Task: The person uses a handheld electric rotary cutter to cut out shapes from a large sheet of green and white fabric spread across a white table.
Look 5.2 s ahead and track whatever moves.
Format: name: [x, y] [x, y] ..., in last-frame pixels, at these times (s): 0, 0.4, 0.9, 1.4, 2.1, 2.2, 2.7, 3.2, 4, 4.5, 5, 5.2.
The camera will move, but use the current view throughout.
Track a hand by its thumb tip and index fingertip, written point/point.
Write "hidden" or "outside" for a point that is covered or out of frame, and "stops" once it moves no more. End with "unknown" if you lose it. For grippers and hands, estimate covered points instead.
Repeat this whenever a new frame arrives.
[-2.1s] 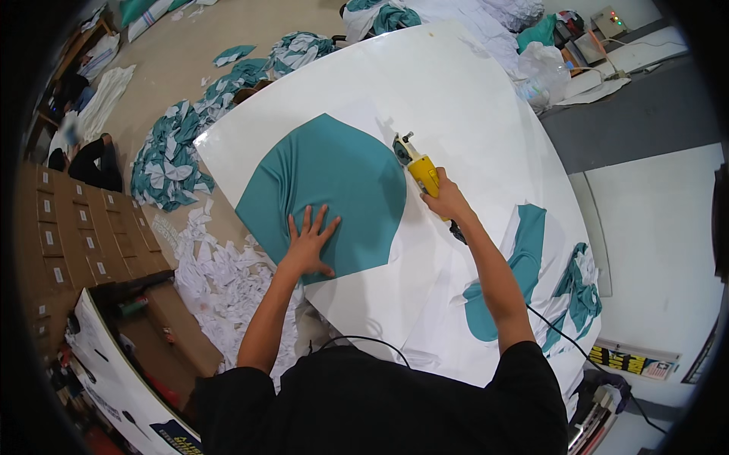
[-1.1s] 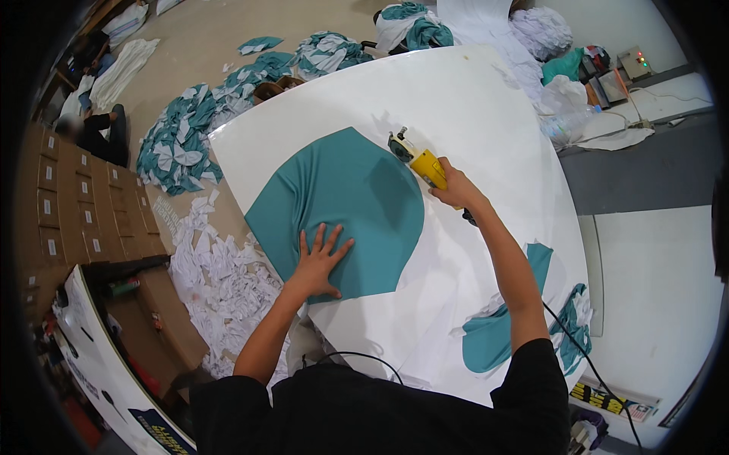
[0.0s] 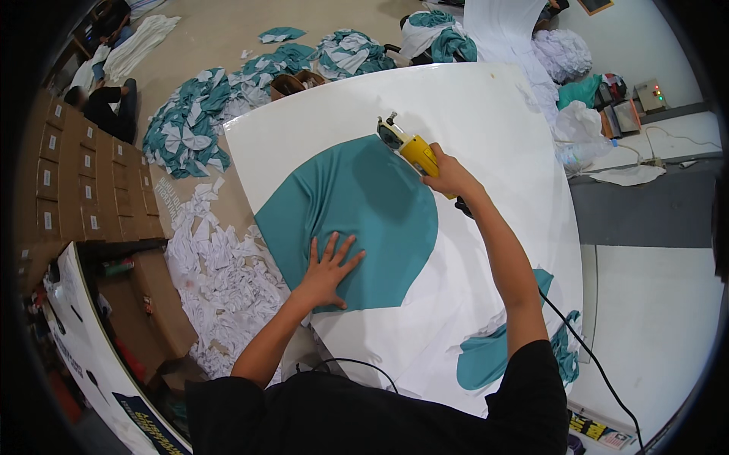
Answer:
yellow electric rotary cutter: [418, 156] [412, 136] [485, 325] [434, 415] [443, 393] [446, 390] [438, 392] [433, 408] [432, 430] [453, 432] [465, 420] [466, 412]
teal fabric sleeve panel: [351, 224] [352, 223] [340, 182] [443, 276] [411, 250] [372, 284] [288, 47] hidden hidden hidden hidden hidden
teal fabric sleeve panel: [490, 353] [490, 353] [490, 353] [490, 353] [490, 353] [490, 353] [490, 353] [490, 353] [521, 363] [501, 377] [515, 229] [511, 234]
white fabric offcut: [433, 330] [433, 330] [433, 330] [433, 330] [433, 330] [433, 330] [433, 330] [408, 374] [393, 410] hidden hidden hidden
left hand: [339, 310]/[362, 254] [337, 307]/[359, 254] [384, 193]/[361, 148] [411, 294]/[445, 274] [382, 278]/[393, 271] [354, 257]/[365, 250] [345, 165]/[334, 138] [382, 363]/[406, 362] [469, 342]/[485, 329] [500, 333]/[511, 318] [475, 243]/[464, 205] [469, 256]/[460, 214]
right hand: [424, 180]/[430, 149] [411, 160]/[428, 138] [470, 336]/[485, 330] [424, 416]/[429, 416] [432, 398]/[439, 396] [435, 395]/[443, 391] [427, 396]/[435, 394] [423, 410]/[429, 410] [425, 431]/[425, 431] [449, 432]/[450, 432] [456, 423]/[459, 421] [457, 416]/[462, 413]

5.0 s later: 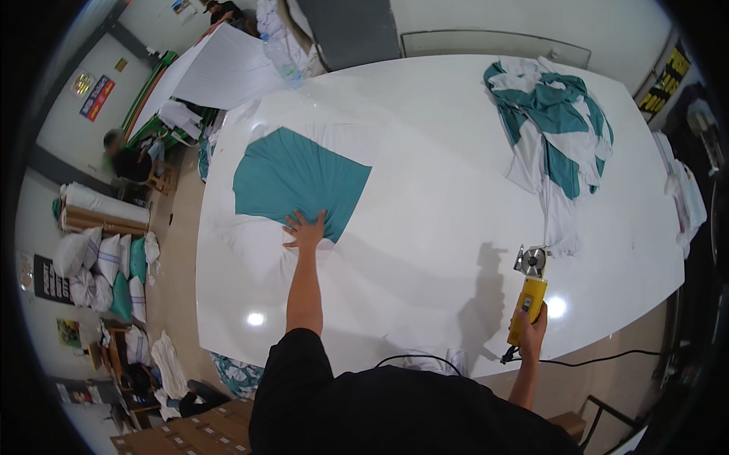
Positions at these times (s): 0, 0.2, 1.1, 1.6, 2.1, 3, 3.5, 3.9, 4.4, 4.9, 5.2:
yellow electric rotary cutter: [531, 296] [515, 293] [406, 334] [395, 326] [390, 322] [368, 297] [347, 262] [330, 235] [314, 205] [309, 186] [372, 230]
teal fabric sleeve panel: [301, 182] [288, 200] [276, 284] hidden hidden hidden [269, 284] [267, 279] [267, 275] [266, 271] [272, 276]
left hand: [325, 213]/[294, 214] [329, 226]/[294, 223] [348, 327]/[314, 294] unknown
right hand: [520, 312]/[529, 302] [505, 310]/[517, 296] [415, 354]/[423, 327] [401, 345]/[409, 319] [397, 342]/[403, 316] [376, 317]/[383, 294] [355, 283]/[364, 259] [337, 254]/[346, 233] [319, 223]/[329, 202] [310, 201]/[323, 181] [367, 244]/[379, 234]

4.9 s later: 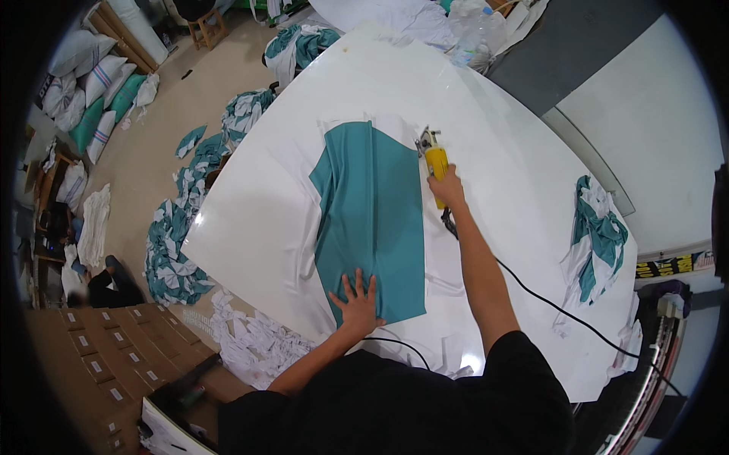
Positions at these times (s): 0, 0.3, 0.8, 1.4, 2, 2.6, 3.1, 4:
yellow electric rotary cutter: [436, 163] [471, 241] [520, 374] [494, 353] [484, 367] [454, 363] [445, 354] [457, 331]
teal fabric sleeve panel: [370, 222] [369, 231] [370, 217] [443, 265] [408, 265] [387, 259] [383, 261] hidden
left hand: [385, 325]/[370, 279] [382, 294]/[364, 266] [464, 188]/[444, 166] [400, 314]/[388, 273] [363, 190]/[350, 165] [333, 311]/[331, 257] [326, 311]/[328, 254] unknown
right hand: [430, 177]/[449, 168] [462, 251]/[470, 247] [512, 376]/[520, 375] [484, 366]/[499, 357] [471, 378]/[489, 371] [442, 379]/[465, 370] [432, 368]/[455, 362] [443, 344]/[465, 340]

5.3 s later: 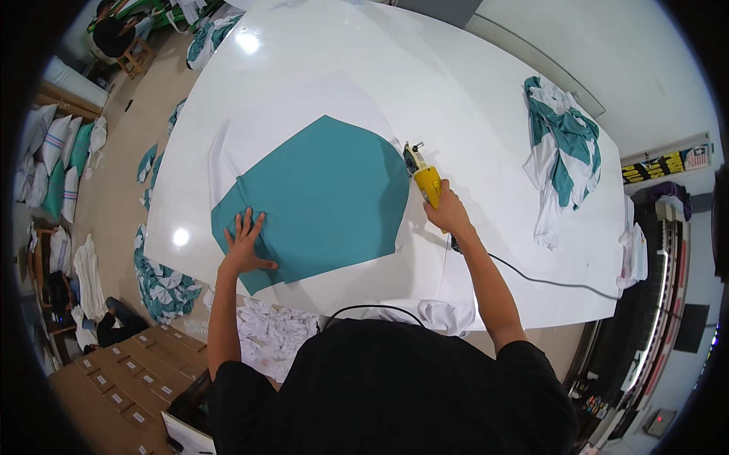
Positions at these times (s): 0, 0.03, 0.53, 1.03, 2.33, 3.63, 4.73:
yellow electric rotary cutter: [427, 182] [426, 180] [417, 155] [402, 136] [341, 102] [492, 254] [395, 281]
teal fabric sleeve panel: [319, 205] [319, 204] [315, 204] hidden [315, 202] [372, 152] [331, 174]
right hand: [428, 204]/[442, 187] [428, 203]/[442, 185] [426, 176]/[432, 156] [414, 156]/[417, 135] [352, 119]/[354, 98] [483, 268]/[497, 260] [385, 299]/[408, 289]

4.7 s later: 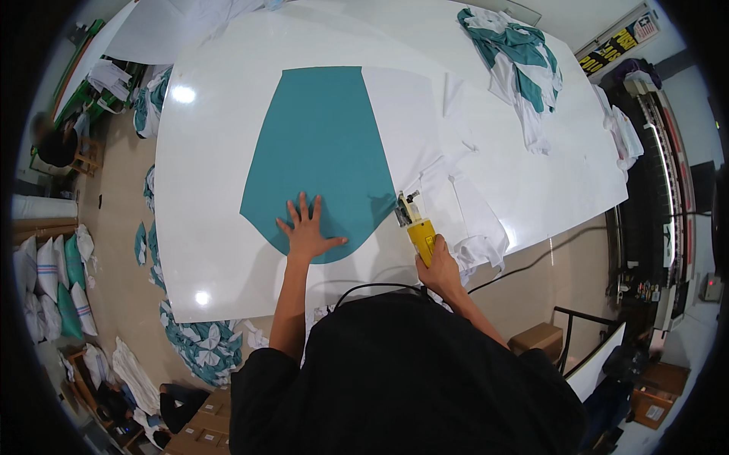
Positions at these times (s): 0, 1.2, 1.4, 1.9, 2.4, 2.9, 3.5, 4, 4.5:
yellow electric rotary cutter: [421, 237] [407, 184] [402, 163] [389, 116] [380, 84] [376, 77] [402, 92] [436, 144] [482, 200]
teal fabric sleeve panel: [320, 165] [319, 164] [320, 162] [320, 160] [320, 156] [319, 157] [317, 191] [258, 206] hidden
left hand: [345, 244]/[316, 198] [347, 244]/[319, 197] [348, 244]/[319, 198] [348, 246]/[321, 200] [352, 248]/[323, 200] [355, 247]/[324, 203] [309, 233]/[308, 223] [227, 215]/[222, 213] [237, 213]/[219, 213]
right hand: [420, 256]/[436, 238] [410, 207]/[425, 192] [405, 187]/[421, 173] [393, 138]/[409, 126] [382, 103]/[399, 92] [377, 95]/[395, 85] [399, 103]/[413, 100] [446, 151]/[455, 150] [482, 202]/[487, 203]

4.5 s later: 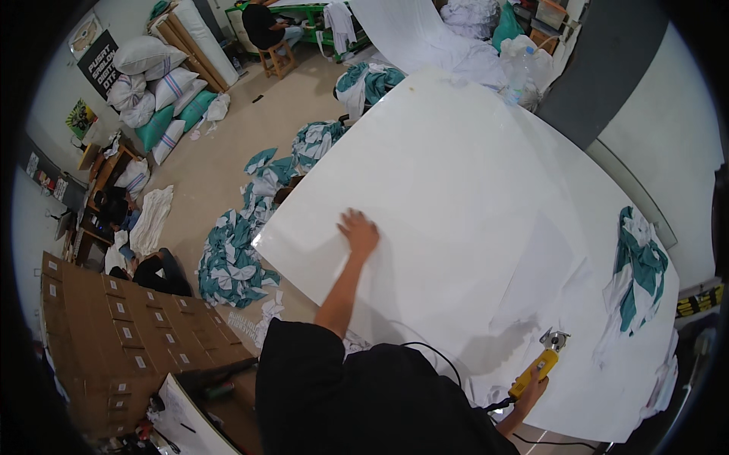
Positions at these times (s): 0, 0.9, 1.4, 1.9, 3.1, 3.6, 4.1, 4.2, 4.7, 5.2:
yellow electric rotary cutter: [541, 365] [572, 412] [596, 399] [612, 385] stops
large green and white fabric sheet: [638, 271] [638, 271] [638, 271] [633, 273] [571, 301] [532, 287] [521, 324] [527, 316] [482, 230] [551, 179]
white fabric offcut: [544, 279] [552, 370] [535, 410] [521, 401] stops
left hand: [373, 226]/[359, 213] [518, 391]/[527, 381] [521, 396]/[528, 395] [655, 354]/[653, 349] [430, 296]/[416, 291] [457, 326]/[460, 304] [444, 313]/[445, 298] [428, 284]/[435, 262] [346, 118]/[342, 107] [276, 72]/[271, 57]
right hand: [537, 367]/[538, 371] [559, 411]/[556, 415] [589, 398]/[581, 405] [628, 293]/[635, 292] [544, 334]/[546, 327] [502, 332]/[504, 329] [586, 357]/[592, 341] [624, 352]/[636, 344] [649, 268]/[651, 267] unknown

